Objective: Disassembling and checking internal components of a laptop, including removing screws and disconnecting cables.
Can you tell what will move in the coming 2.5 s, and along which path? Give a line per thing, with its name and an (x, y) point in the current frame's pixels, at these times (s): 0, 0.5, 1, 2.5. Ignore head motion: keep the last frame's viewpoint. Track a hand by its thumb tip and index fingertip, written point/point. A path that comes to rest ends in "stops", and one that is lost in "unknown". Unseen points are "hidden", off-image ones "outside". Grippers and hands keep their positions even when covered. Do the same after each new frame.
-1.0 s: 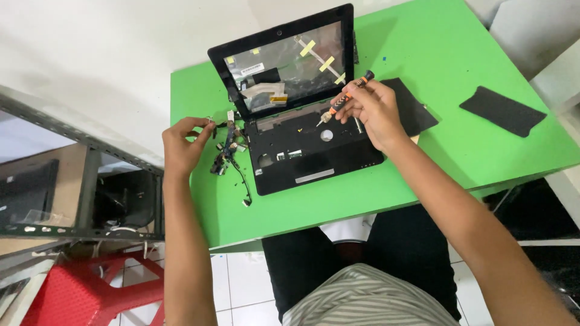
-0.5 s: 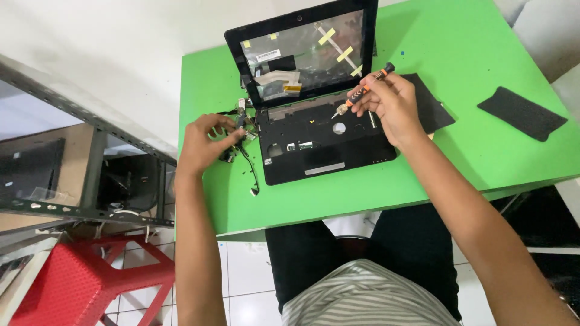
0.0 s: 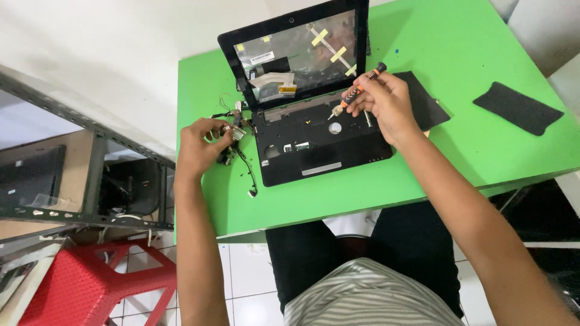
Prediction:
orange and black screwdriver: (356, 91) (357, 91) (357, 92) (340, 96)
bundle of black laptop cables and connectors: (235, 139) (235, 137) (234, 136) (222, 110)
left hand: (233, 135)/(227, 129) (221, 130)/(225, 124) (211, 122)/(213, 117) (275, 75)/(273, 75)
right hand: (363, 77)/(357, 83) (363, 76)/(357, 83) (363, 77)/(357, 83) (334, 98)/(330, 93)

